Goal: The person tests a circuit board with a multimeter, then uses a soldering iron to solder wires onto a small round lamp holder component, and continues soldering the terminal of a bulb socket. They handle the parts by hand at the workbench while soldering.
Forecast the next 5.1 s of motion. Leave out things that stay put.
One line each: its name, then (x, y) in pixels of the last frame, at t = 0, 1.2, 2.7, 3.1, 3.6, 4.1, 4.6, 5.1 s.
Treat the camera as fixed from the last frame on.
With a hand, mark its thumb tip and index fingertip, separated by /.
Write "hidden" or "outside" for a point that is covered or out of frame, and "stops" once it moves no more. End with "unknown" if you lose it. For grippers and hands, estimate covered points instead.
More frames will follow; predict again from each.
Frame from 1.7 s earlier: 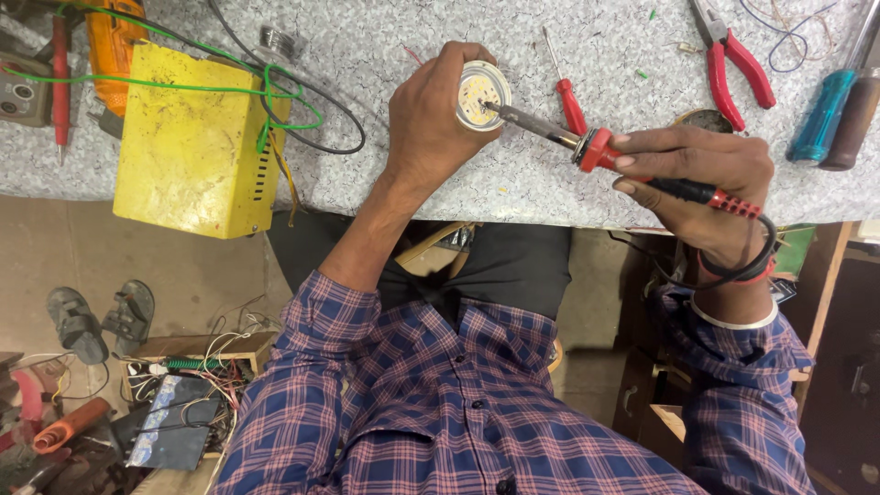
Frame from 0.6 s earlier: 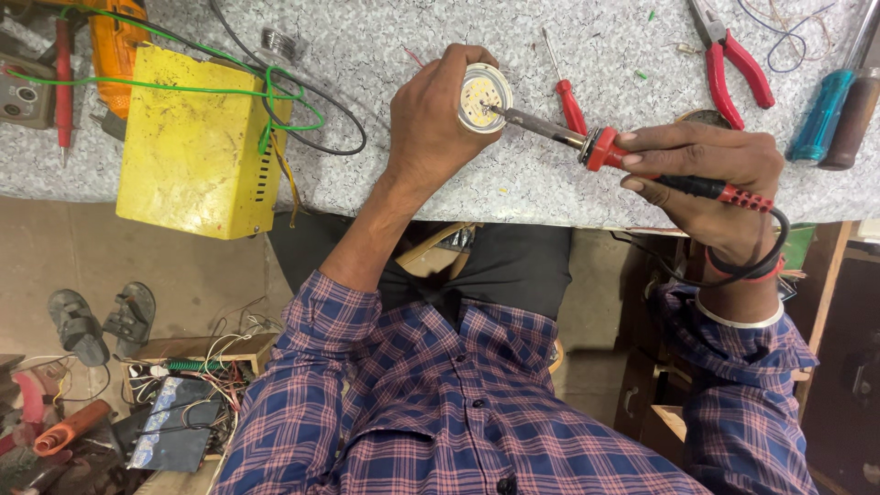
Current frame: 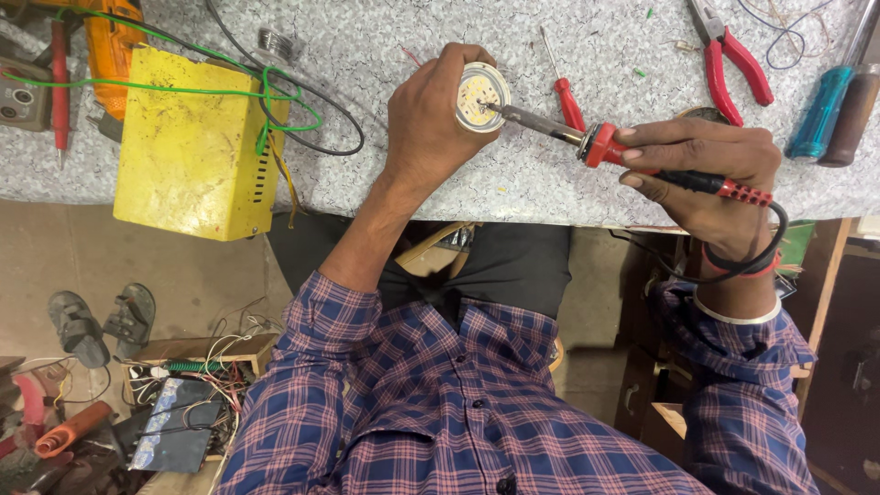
red soldering iron: (609, 146) (624, 116) (614, 125) (605, 159) (595, 168) (600, 158) (606, 149) (621, 138)
cream bulb housing: (480, 98) (484, 93) (479, 97) (480, 97) (480, 96) (481, 97) (486, 93) (499, 104)
round yellow LED board: (477, 99) (482, 94) (479, 99) (480, 98) (481, 98) (481, 98) (487, 95) (498, 103)
left hand: (502, 110)/(485, 63) (469, 103)/(486, 58) (460, 90)/(491, 72) (461, 89)/(491, 72) (461, 89)/(492, 71) (462, 90)/(491, 71) (473, 81)/(486, 65) (476, 80)/(502, 69)
right hand: (618, 179)/(628, 155) (653, 128)/(650, 108) (640, 142)/(644, 118) (616, 183)/(625, 175) (621, 209)/(608, 191) (629, 199)/(624, 185) (620, 182)/(635, 154) (635, 167)/(652, 136)

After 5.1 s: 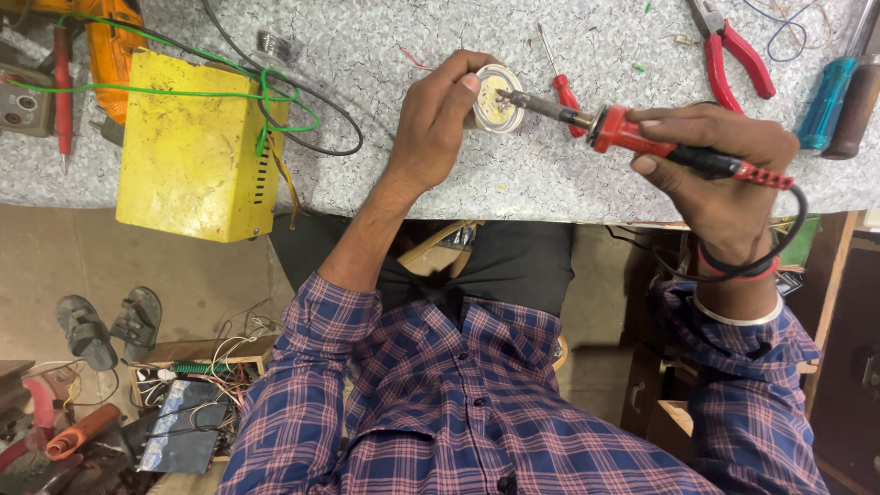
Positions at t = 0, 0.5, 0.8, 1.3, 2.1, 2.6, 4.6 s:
red soldering iron: (619, 131) (633, 117) (627, 118) (630, 117) (638, 96) (812, 104) outside
cream bulb housing: (496, 100) (492, 93) (492, 93) (493, 94) (497, 95) (478, 93) (482, 96)
round yellow LED board: (495, 99) (493, 89) (493, 89) (494, 93) (496, 95) (478, 93) (484, 95)
left hand: (472, 77)/(498, 65) (466, 73)/(499, 49) (468, 77)/(503, 55) (470, 75)/(502, 55) (472, 79)/(506, 55) (444, 72)/(484, 59) (462, 75)/(491, 59)
right hand: (634, 160)/(649, 128) (648, 137)/(663, 108) (646, 139)/(660, 109) (654, 138)/(660, 114) (679, 95)/(650, 89) (859, 126)/(827, 112) unknown

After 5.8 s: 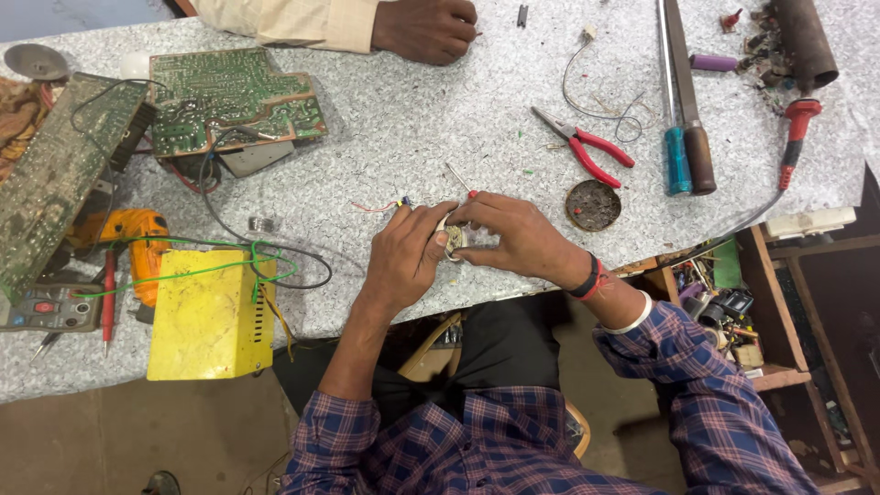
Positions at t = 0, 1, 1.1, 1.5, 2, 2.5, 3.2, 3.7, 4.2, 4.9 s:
cream bulb housing: (448, 238) (447, 242) (447, 244) (436, 226) (458, 216) (445, 223) (431, 234) (431, 234) (430, 238) (434, 245)
round yellow LED board: (451, 238) (469, 235) (464, 240) (489, 200) (487, 201) (484, 202) (501, 190) (513, 182) (503, 176) (503, 176)
round metal plate: hidden (451, 242) (450, 244) (437, 226) (462, 211) (445, 223) (431, 234) (431, 234) (430, 238) (434, 245)
small red screwdriver: (469, 191) (469, 191) (469, 191) (469, 191) (469, 191) (469, 191) (488, 196) (494, 179) (488, 222) (464, 250)
left hand: (450, 231)/(453, 202) (446, 229)/(448, 205) (444, 228)/(448, 206) (422, 220)/(435, 199) (466, 231)/(462, 188) (464, 245)/(441, 196) (460, 249)/(425, 205) (464, 251)/(435, 206) (454, 251)/(436, 210) (466, 257)/(441, 217)
right hand: (459, 259)/(452, 221) (461, 255)/(457, 217) (460, 254)/(459, 217) (487, 213)/(483, 183) (465, 223)/(461, 217) (499, 202)/(497, 194) (499, 204)/(493, 192) (506, 185)/(500, 176) (494, 222)/(477, 214) (462, 248)/(471, 255)

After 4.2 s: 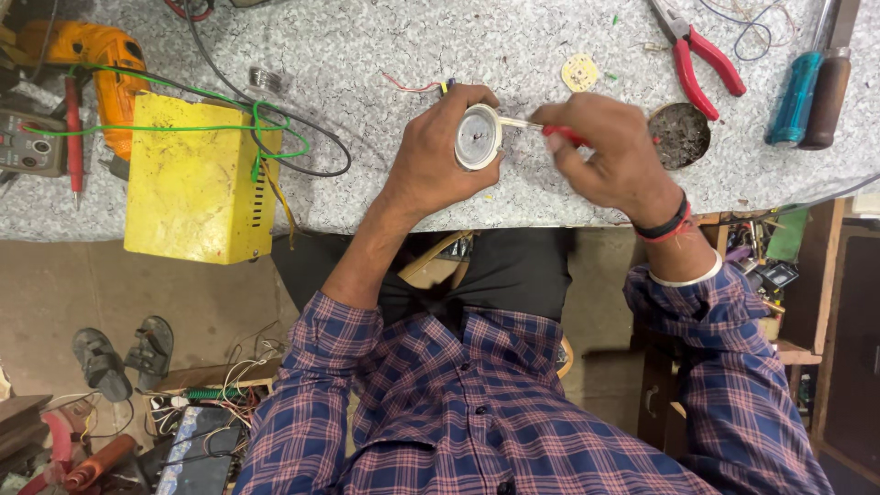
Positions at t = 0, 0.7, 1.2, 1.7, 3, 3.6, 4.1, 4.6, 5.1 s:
cream bulb housing: (476, 138) (478, 147) (481, 143) (490, 144) (501, 147) (511, 161) (516, 161) (523, 159) (512, 138)
round metal plate: (476, 138) (479, 147) (483, 142) (493, 142) (506, 143) (520, 155) (521, 155) (531, 155) (519, 134)
small red screwdriver: (554, 132) (514, 160) (533, 168) (527, 163) (531, 152) (538, 165) (543, 160) (546, 164) (535, 169)
left hand: (499, 159)/(492, 103) (512, 169)/(496, 113) (519, 151)/(495, 109) (524, 155)/(507, 113) (530, 157)/(515, 121) (539, 163)/(532, 132) (550, 160)/(538, 130) (553, 173)/(552, 127) (509, 132)/(510, 95)
right hand: (559, 133)/(542, 118) (513, 158)/(518, 168) (503, 154)/(522, 181) (514, 157)/(532, 190) (492, 156)/(527, 164) (500, 165)/(539, 178) (505, 166)/(551, 183) (509, 183)/(534, 180) (494, 186)/(529, 192)

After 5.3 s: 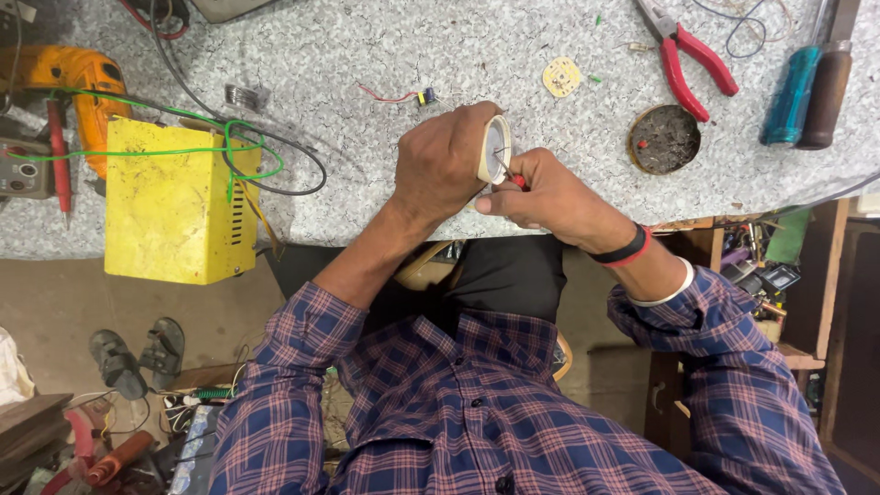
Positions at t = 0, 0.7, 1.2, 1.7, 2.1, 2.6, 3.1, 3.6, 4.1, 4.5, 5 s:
cream bulb housing: (494, 150) (498, 151) (495, 147) (477, 140) (455, 136) (462, 147) (457, 140) (447, 127) (392, 95) (387, 87) (387, 87)
round metal plate: (496, 150) (500, 152) (498, 149) (525, 161) (548, 110) (561, 95) (521, 104) (510, 107) (538, 87) (551, 96) (514, 129)
small red screwdriver: (517, 179) (519, 181) (521, 178) (521, 153) (554, 135) (593, 112) (654, 87) (635, 44) stops
red-handled pliers: (677, 41) (677, 41) (677, 41) (677, 41) (677, 41) (677, 41) (677, 41) (677, 41) (677, 41) (677, 41) (703, 49)
left hand: (495, 140)/(491, 111) (514, 144)/(497, 115) (510, 147)/(492, 116) (498, 145)/(477, 113) (475, 131)/(452, 108) (509, 152)/(462, 124) (506, 151)/(461, 114) (459, 120)/(446, 117) (375, 85)/(364, 73) (537, 140)/(524, 90) (516, 153)/(510, 99)
right hand: (482, 208)/(520, 207) (490, 197)/(498, 201) (494, 193)/(499, 201) (491, 190)/(492, 179) (542, 137)/(546, 153) (557, 130)/(609, 135) (619, 86)/(659, 98) (508, 155)/(508, 106) (561, 83)/(565, 72) (661, 74)/(698, 38) (687, 40)/(702, 31)

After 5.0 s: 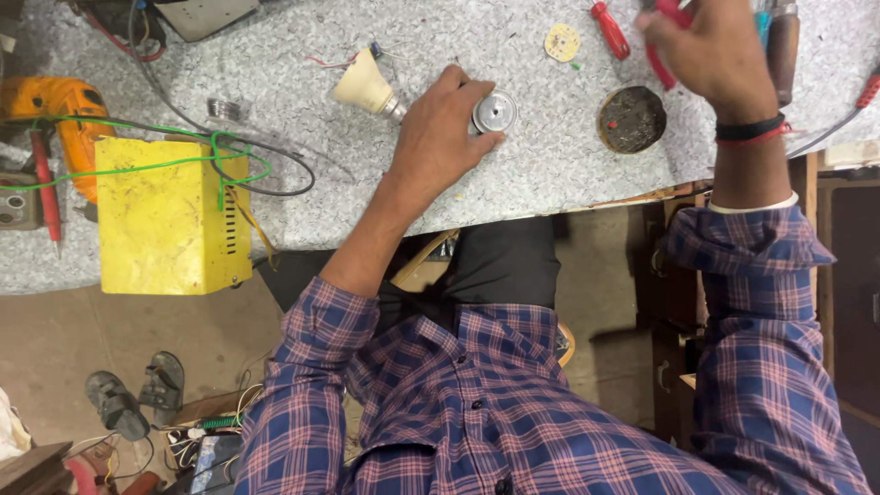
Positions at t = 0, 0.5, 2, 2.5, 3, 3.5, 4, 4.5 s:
cream bulb housing: (366, 85) (366, 85) (366, 85) (366, 85) (366, 85) (396, 92) (487, 122) (424, 131)
red-handled pliers: (665, 21) (553, 69) (549, 86) (543, 85) (720, 1) (710, 25) stops
left hand: (499, 138)/(488, 86) (504, 147)/(482, 98) (505, 145)/(482, 99) (505, 146)/(482, 102) (498, 139)/(476, 67) (383, 64)/(383, 67) (474, 115)/(434, 70) (449, 139)/(446, 91)
right hand: (649, 13)/(662, 4) (539, 81)/(539, 66) (531, 84)/(517, 84) (534, 88)/(531, 81) outside (650, 47)/(657, 36) (503, 133)/(512, 92) unknown

